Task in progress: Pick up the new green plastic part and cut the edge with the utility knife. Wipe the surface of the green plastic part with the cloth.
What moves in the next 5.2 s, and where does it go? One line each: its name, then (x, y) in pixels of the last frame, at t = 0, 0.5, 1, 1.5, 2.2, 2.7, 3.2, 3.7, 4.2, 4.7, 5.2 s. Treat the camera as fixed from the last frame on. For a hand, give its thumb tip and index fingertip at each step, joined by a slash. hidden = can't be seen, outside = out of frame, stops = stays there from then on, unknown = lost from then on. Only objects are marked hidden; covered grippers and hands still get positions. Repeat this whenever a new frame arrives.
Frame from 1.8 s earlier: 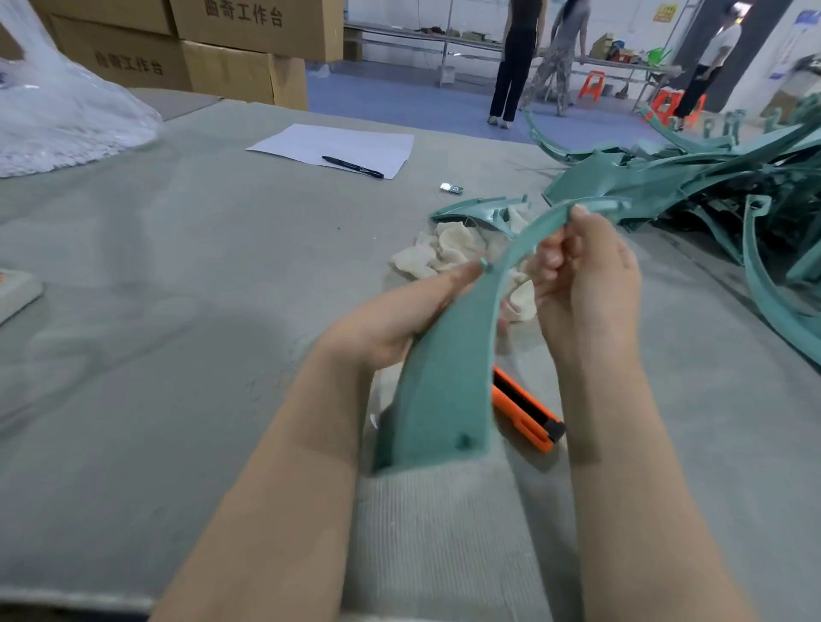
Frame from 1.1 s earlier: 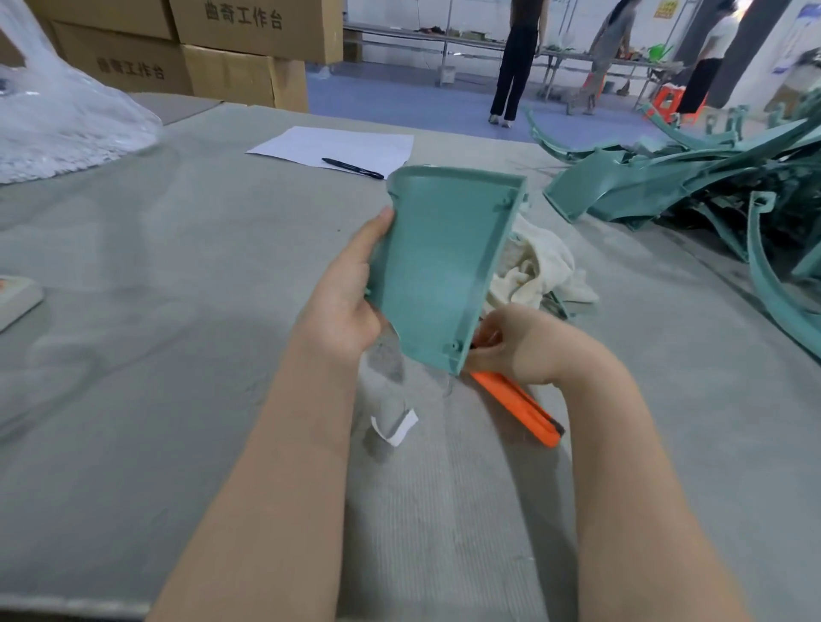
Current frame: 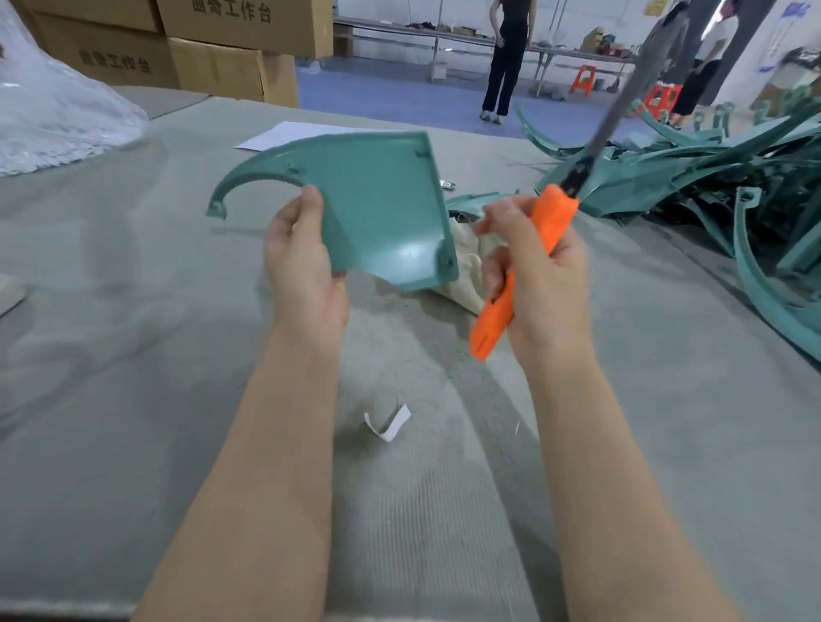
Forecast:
green plastic part with long curved arm: (366, 205) (436, 238) (388, 196) (400, 208) (397, 216) (362, 212) (355, 208) (332, 207) (289, 168) (341, 187) (388, 116)
orange utility knife: (539, 237) (547, 270) (495, 274) (568, 265) (506, 255) (438, 253) (437, 255) (430, 307) (437, 379) stops
off-white cloth: (470, 267) (470, 267) (470, 267) (470, 267) (470, 267) (470, 267) (470, 267) (470, 267) (470, 267) (505, 226) (379, 186)
left hand: (319, 191)/(328, 191) (334, 184)/(390, 190) (417, 206)/(428, 200) (384, 217)/(384, 212) (382, 221)/(380, 215) (358, 215)/(363, 209) (351, 215)/(357, 206) (331, 211)/(339, 200) (291, 179)/(297, 173) (339, 192)/(346, 186) (419, 200)/(448, 183)
right hand: (488, 210)/(490, 221) (504, 241)/(520, 263) (455, 243)/(463, 264) (591, 212)/(560, 240) (498, 215)/(483, 249) (416, 252)/(414, 244) (421, 256)/(418, 252) (407, 275)/(396, 282) (414, 289)/(422, 290) (579, 185)/(578, 182) (417, 184)/(444, 135)

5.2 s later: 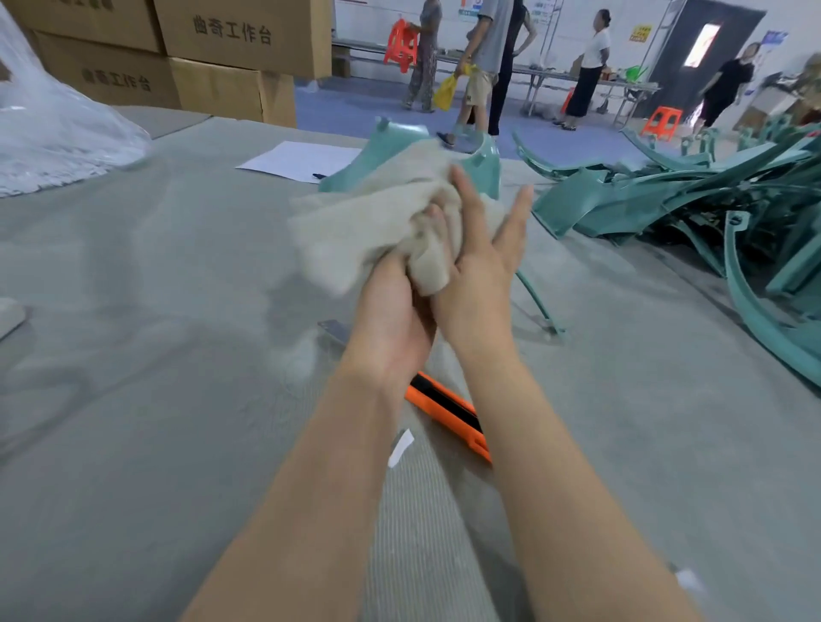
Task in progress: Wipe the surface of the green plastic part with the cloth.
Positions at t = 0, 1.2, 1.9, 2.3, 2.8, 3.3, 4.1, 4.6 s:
green plastic part with long curved arm: (391, 147) (425, 245) (351, 168) (418, 232) (477, 248) (460, 254) (487, 233) (445, 259)
off-white cloth: (385, 218) (585, 268) (546, 271) (489, 234) (510, 316) (558, 264) (554, 284) (530, 318)
left hand: (421, 227)/(449, 211) (399, 236)/(412, 231) (371, 212)/(396, 203) (414, 230)/(437, 246) (476, 255)/(489, 274) (442, 251)/(459, 262) (408, 212)/(469, 278) (401, 228)/(422, 224)
right hand: (420, 213)/(446, 165) (532, 266)/(533, 261) (543, 272)/(541, 260) (465, 210)/(450, 210) (514, 250)/(497, 271) (589, 223)/(575, 221) (620, 204)/(579, 246) (577, 231)/(557, 250)

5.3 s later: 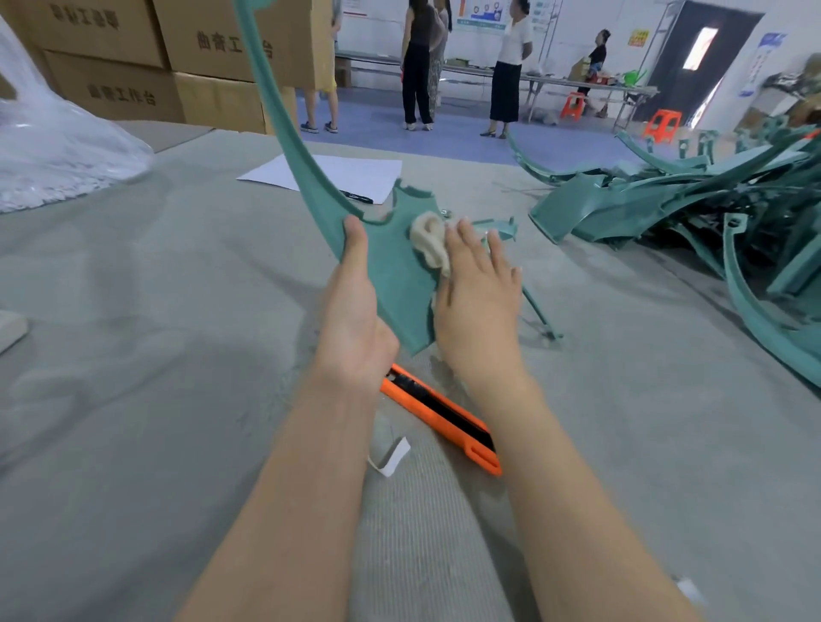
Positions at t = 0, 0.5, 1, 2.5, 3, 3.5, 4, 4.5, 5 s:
green plastic part with long curved arm: (395, 257) (422, 246) (422, 251) (416, 263) (414, 264) (412, 264) (399, 253) (427, 262) (414, 298)
off-white cloth: (432, 241) (387, 265) (383, 262) hidden hidden (472, 238) (489, 291) (493, 306) (494, 330)
left hand: (354, 213)/(418, 218) (364, 227)/(419, 245) (365, 237)/(410, 248) (377, 234)/(401, 221) unknown
right hand: (449, 270)/(450, 215) (390, 294)/(373, 240) (398, 285)/(396, 238) unknown

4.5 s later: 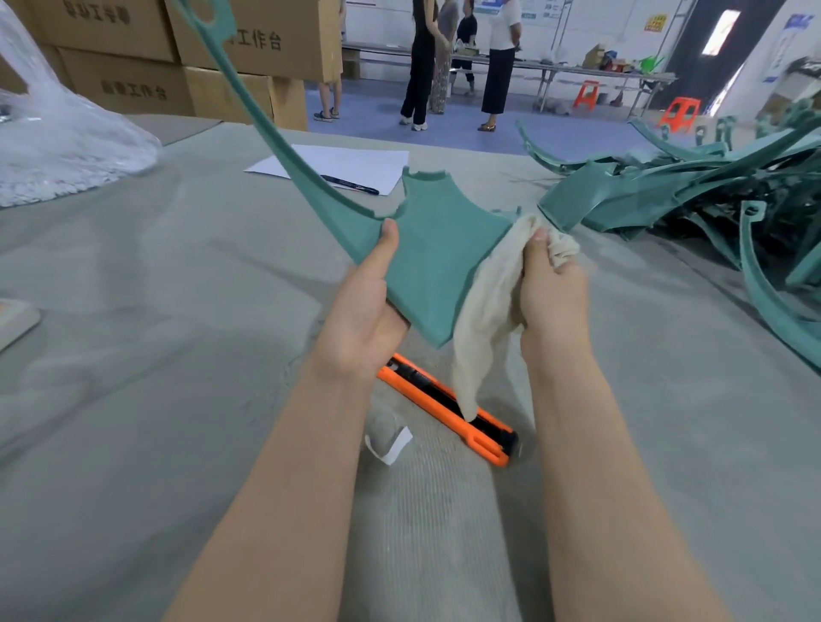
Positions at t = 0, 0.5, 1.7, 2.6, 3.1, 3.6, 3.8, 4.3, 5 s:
green plastic part with long curved arm: (430, 250) (417, 287) (446, 242) (440, 285) (448, 268) (429, 259) (454, 268) (448, 270) (415, 252)
off-white cloth: (498, 295) (497, 320) (498, 321) (492, 332) (505, 306) (430, 192) (502, 210) (505, 211) (420, 181)
left hand: (395, 224)/(429, 220) (403, 239)/(421, 248) (447, 232)/(467, 235) (430, 265)/(443, 262) (437, 252)/(451, 244) (447, 266)/(461, 277) (464, 261)/(461, 283) (452, 256)/(446, 269) (434, 254)/(428, 275)
right hand: (534, 226)/(513, 238) (480, 248)/(477, 287) (511, 244)/(502, 263) (509, 247)/(491, 281) (556, 228)/(528, 260) (466, 201)/(451, 186) (513, 216)/(491, 232) (517, 213)/(505, 222) (449, 182)/(448, 230)

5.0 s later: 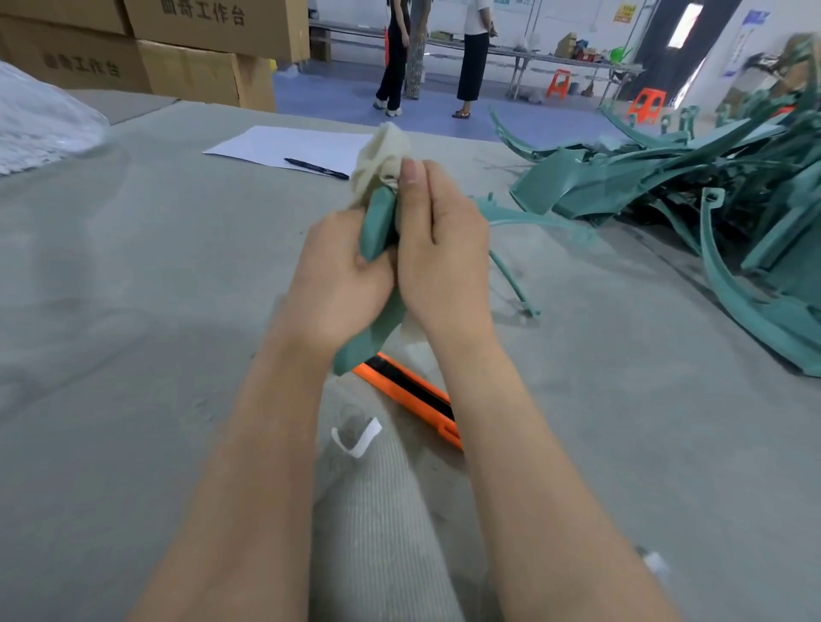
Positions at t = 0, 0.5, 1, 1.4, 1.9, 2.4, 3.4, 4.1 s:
green plastic part with long curved arm: (380, 237) (426, 243) (426, 246) (419, 217) (427, 195) (471, 255) (375, 214) (422, 276)
off-white cloth: (382, 160) (492, 300) (461, 175) (522, 274) (495, 213) (511, 274) (437, 235) (529, 240)
left hand: (399, 239)/(394, 261) (411, 241)/(422, 250) (438, 228)/(419, 241) (403, 217)/(412, 228) (427, 201)/(434, 201) (463, 258)/(455, 287) (366, 198)/(370, 193) (395, 245)/(407, 241)
right hand: (414, 163)/(413, 213) (532, 218)/(509, 247) (496, 138)/(480, 203) (607, 238)/(562, 250) (545, 181)/(514, 178) (518, 230)/(485, 245) (414, 239)/(412, 232) (528, 218)/(507, 244)

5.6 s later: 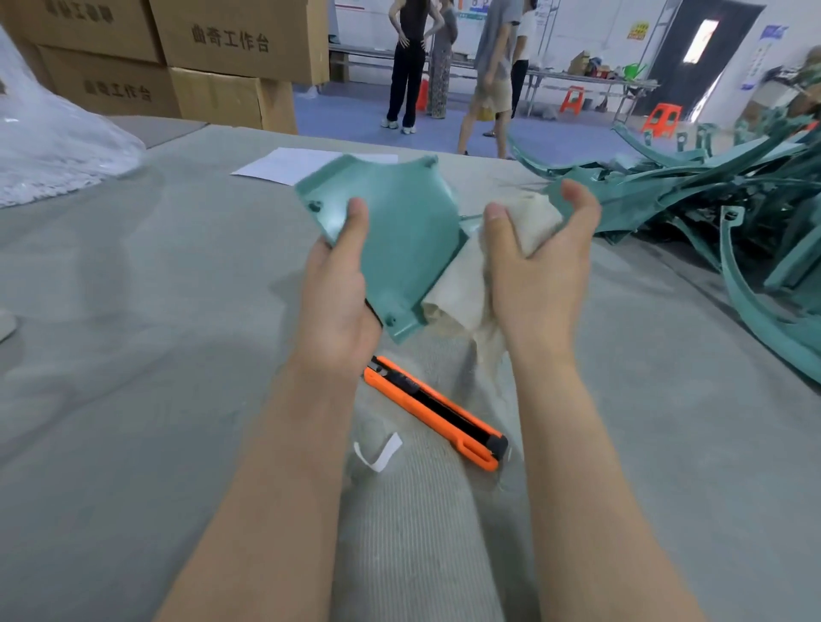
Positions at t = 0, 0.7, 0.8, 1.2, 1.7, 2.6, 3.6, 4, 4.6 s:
green plastic part with long curved arm: (398, 231) (393, 219) (360, 231) (382, 204) (445, 258) (393, 238) (411, 240) (370, 232) outside
off-white cloth: (481, 269) (355, 225) (392, 212) (444, 279) (513, 330) (432, 238) (492, 313) (459, 305) hidden
left hand: (359, 206)/(389, 199) (326, 205)/(381, 215) (319, 204)/(386, 201) (350, 175)/(377, 185) (493, 296)/(454, 213) (378, 231)/(418, 229) (359, 226)/(394, 219) (339, 209)/(363, 201) unknown
right hand: (501, 201)/(552, 180) (360, 273)/(335, 234) (400, 249)/(384, 206) (480, 217)/(462, 195) (488, 263)/(480, 251) (430, 243)/(435, 244) (526, 240)/(527, 239) (466, 240)/(473, 228) outside

